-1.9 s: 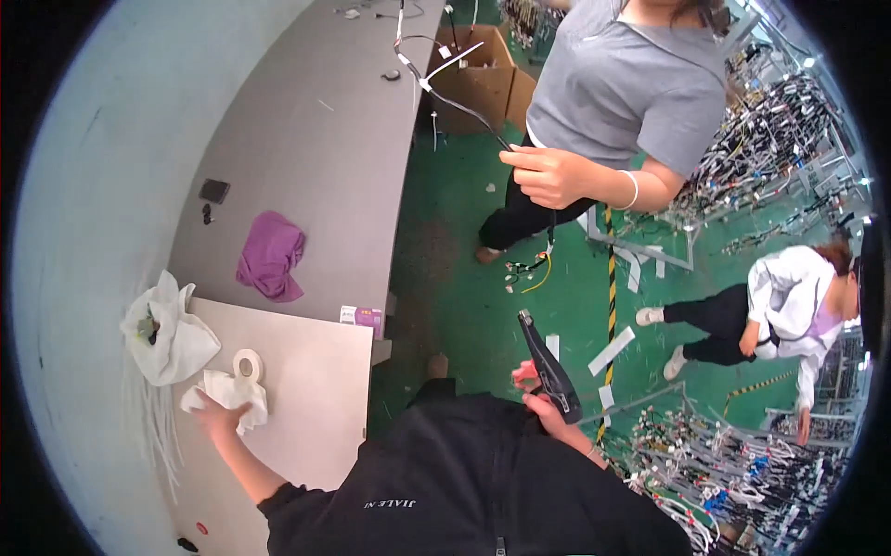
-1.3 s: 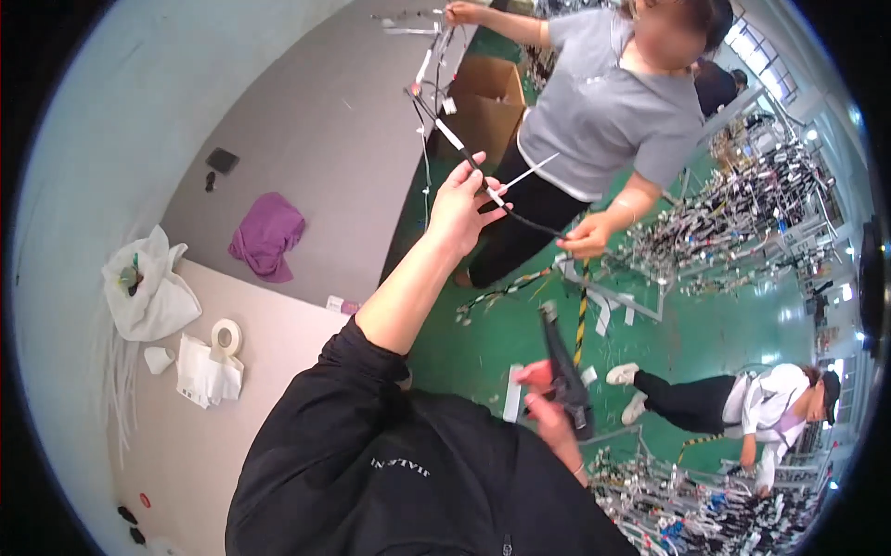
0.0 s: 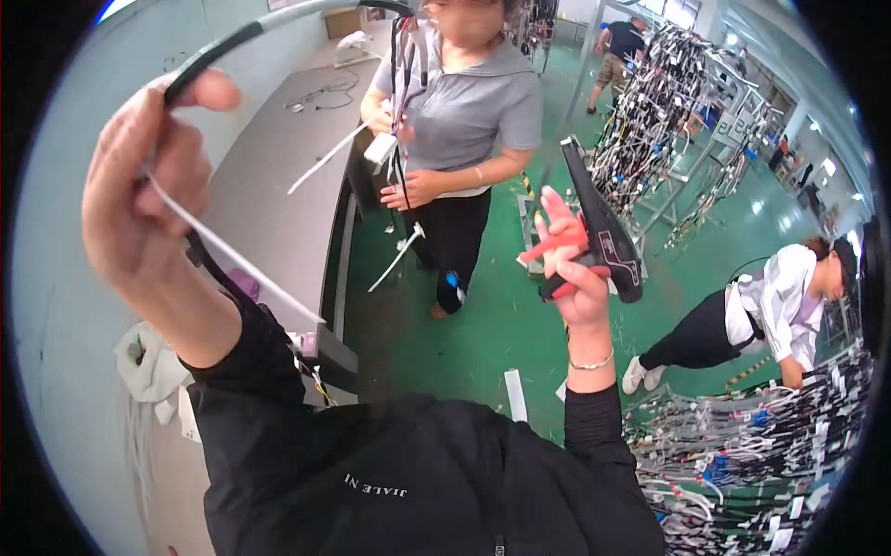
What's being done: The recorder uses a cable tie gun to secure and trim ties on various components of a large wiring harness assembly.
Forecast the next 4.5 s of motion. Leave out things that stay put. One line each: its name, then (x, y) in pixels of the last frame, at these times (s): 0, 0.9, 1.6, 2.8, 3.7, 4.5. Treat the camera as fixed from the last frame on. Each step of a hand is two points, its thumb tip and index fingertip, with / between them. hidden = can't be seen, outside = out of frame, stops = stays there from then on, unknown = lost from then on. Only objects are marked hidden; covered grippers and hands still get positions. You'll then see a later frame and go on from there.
black and red cable tie gun: (603, 229) (715, 235) (704, 59) (627, 94) (633, 66) (631, 70)
black wiring harness with white ties: (299, 17) (668, 115) outside hidden (600, 29) (583, 60)
left hand: (138, 94)/(215, 84) (586, 85)/(607, 97) outside (555, 50)/(554, 51) (579, 71)/(582, 68) (578, 67)/(585, 67)
right hand: (565, 273)/(556, 230) (700, 249)/(699, 226) (695, 60)/(689, 48) (619, 98)/(616, 89) (632, 80)/(621, 64) (619, 71)/(622, 67)

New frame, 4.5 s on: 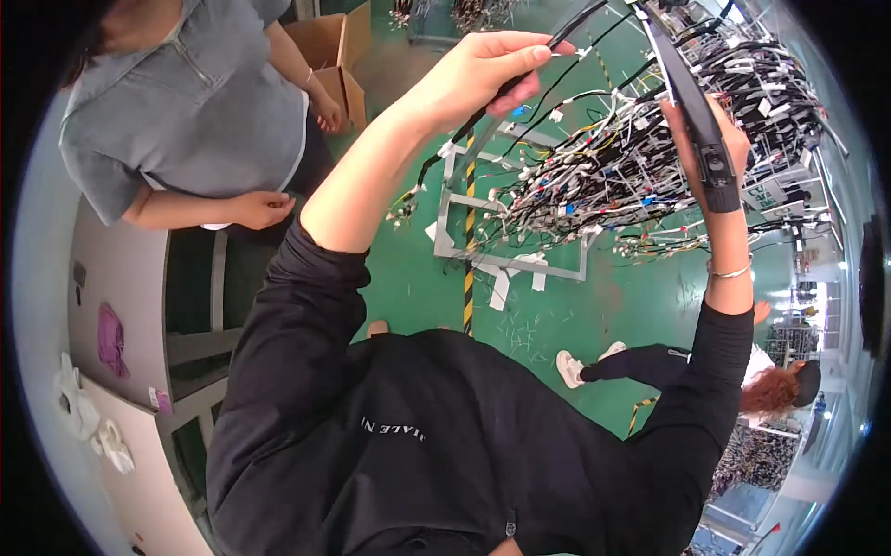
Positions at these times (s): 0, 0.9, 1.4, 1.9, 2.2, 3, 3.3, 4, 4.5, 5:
black and red cable tie gun: (695, 118) (722, 125) (622, 240) (630, 225) (665, 218) (677, 154) (676, 144) (665, 146) (653, 133) (714, 88)
black wiring harness with white ties: (578, 25) outside (521, 67) (475, 35) outside (645, 36) (654, 44) (670, 53) (648, 7) outside
left hand: (546, 53)/(570, 56) (625, 38)/(632, 12) (480, 130)/(491, 144) (397, 174)/(404, 159) (548, 136)/(563, 116) (616, 76)/(622, 79) (631, 71)/(637, 102) (658, 85)/(653, 116) (654, 54)/(636, 47) (700, 5)/outside
right hand: (664, 102)/(676, 95) (695, 128)/(707, 122) (622, 229)/(627, 206) (604, 224)/(615, 208) (637, 218)/(647, 199) (659, 158)/(669, 133) (656, 153)/(657, 129) (648, 148)/(656, 131) (662, 127)/(663, 105) (687, 96)/(691, 70)

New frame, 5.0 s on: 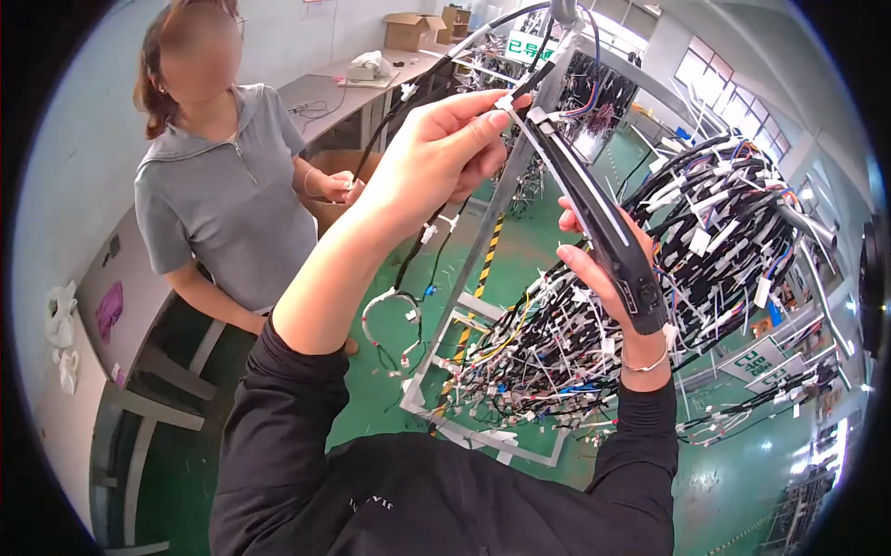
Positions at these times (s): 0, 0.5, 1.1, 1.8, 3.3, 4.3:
black and red cable tie gun: (606, 229) (594, 233) (595, 224) (593, 212) (546, 243) (608, 333)
black wiring harness with white ties: (529, 83) (531, 83) (534, 80) (545, 75) (505, 84) (572, 160)
left hand: (506, 113)/(526, 105) (504, 124)/(523, 101) (495, 102)/(526, 102) (501, 109)/(532, 108) (486, 116)/(503, 107) (401, 224)/(410, 213)
right hand: (560, 251)/(570, 213) (571, 230)/(587, 194) (550, 236)/(561, 188) (543, 239)/(552, 195) (558, 241)/(566, 212) (596, 316)/(615, 299)

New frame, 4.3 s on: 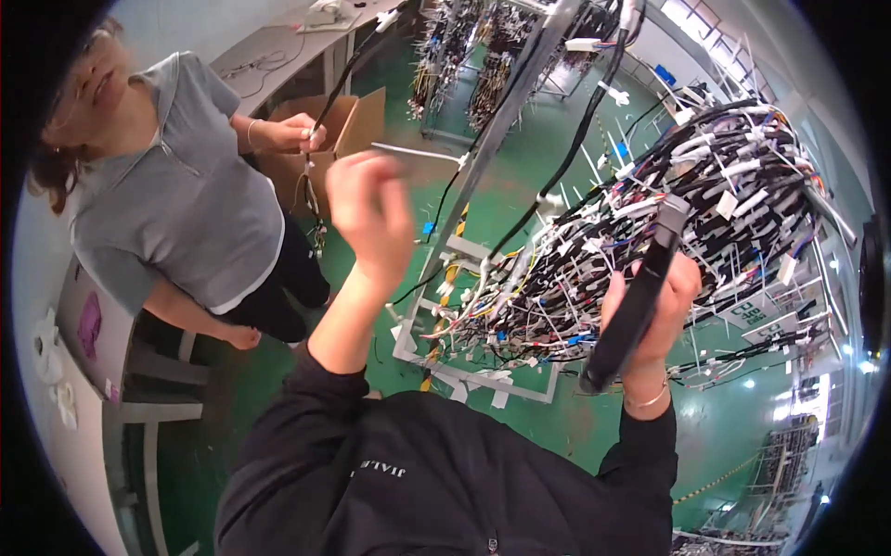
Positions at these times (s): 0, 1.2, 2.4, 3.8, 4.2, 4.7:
black and red cable tie gun: (638, 299) (531, 333) (608, 314) (565, 250) (574, 403) (685, 407)
black wiring harness with white ties: (596, 100) (493, 151) (585, 62) stops
left hand: (385, 177)/(395, 164) (442, 244)/(449, 228) (513, 69)/(558, 86) (515, 78)/(493, 23) (545, 247)/(554, 233) (730, 181)/(730, 160)
right hand: (621, 276)/(649, 263) (512, 351)/(514, 312) (588, 307)/(608, 268) (595, 259)/(602, 220) (564, 395)/(586, 376) (666, 409)/(683, 396)

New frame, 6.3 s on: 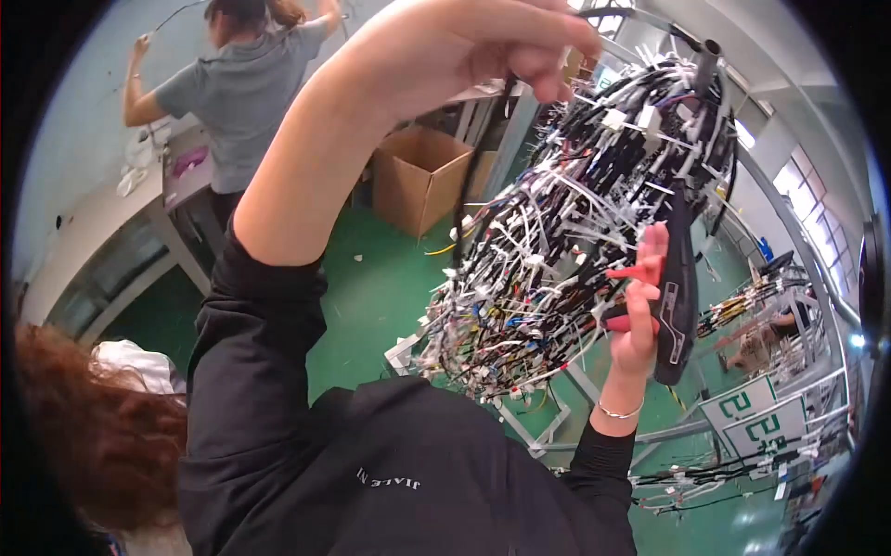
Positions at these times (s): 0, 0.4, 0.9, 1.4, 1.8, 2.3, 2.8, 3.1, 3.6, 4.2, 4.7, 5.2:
black and red cable tie gun: (675, 289) (609, 276) (560, 270) (541, 258) (575, 318) (590, 426) (561, 450) (557, 456) (553, 453) (552, 447) (565, 445) (612, 408)
black wiring harness with white ties: (536, 56) (535, 117) (531, 112) (420, 302) (513, 333) (554, 284) (492, 358) (488, 361) (491, 344) (507, 335) (506, 332) (567, 262)
left hand: (574, 11)/(591, 45) (506, 163)/(500, 152) (394, 190)/(436, 212) (407, 364)/(432, 374) (473, 435)/(497, 380) (472, 448)/(474, 421) (443, 439)/(455, 404) (448, 435)/(453, 408) (464, 423)/(458, 397) (474, 420)/(475, 393) (469, 417)/(470, 395) (524, 295)/(567, 286)
right hand: (636, 284)/(637, 298) (561, 283)/(571, 252) (553, 271)/(564, 248) (543, 267)/(547, 244) (546, 329)/(550, 318) (568, 435)/(573, 416) (544, 471)/(536, 447) (544, 462)/(539, 441) (540, 456)/(546, 443) (558, 442)/(547, 428) (550, 443)/(558, 433) (619, 404)/(621, 384)

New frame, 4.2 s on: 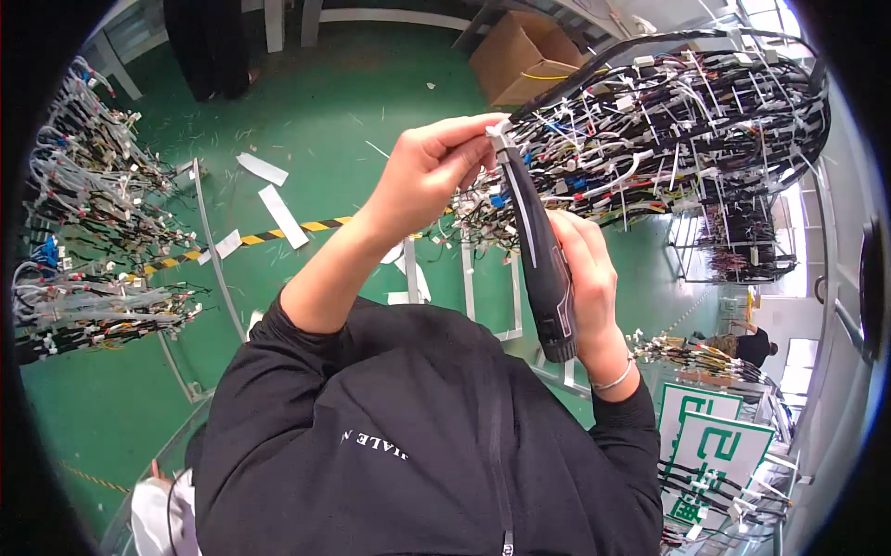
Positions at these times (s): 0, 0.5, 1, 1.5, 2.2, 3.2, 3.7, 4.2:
black and red cable tie gun: (539, 253) (552, 264) (618, 264) (730, 193) (642, 125) (747, 94) (746, 86) (725, 114)
black wiring harness with white ties: (578, 76) (579, 72) (661, 63) (711, 43) (698, 26) (701, 31) (700, 25) (705, 50)
left hand: (487, 147)/(507, 121) (482, 145)/(503, 116) (616, 46)/(647, 97) (696, 22)/(718, 54) (697, 22)/(699, 37) (681, 33)/(690, 25) (684, 31)/(700, 18) (685, 53)/(699, 45)
right hand: (546, 256)/(550, 220) (536, 252)/(554, 242) (625, 268)/(642, 241) (678, 171)/(704, 158) (609, 105)/(647, 106) (695, 88)/(719, 81) (697, 81)/(726, 79) (680, 101)/(709, 109)

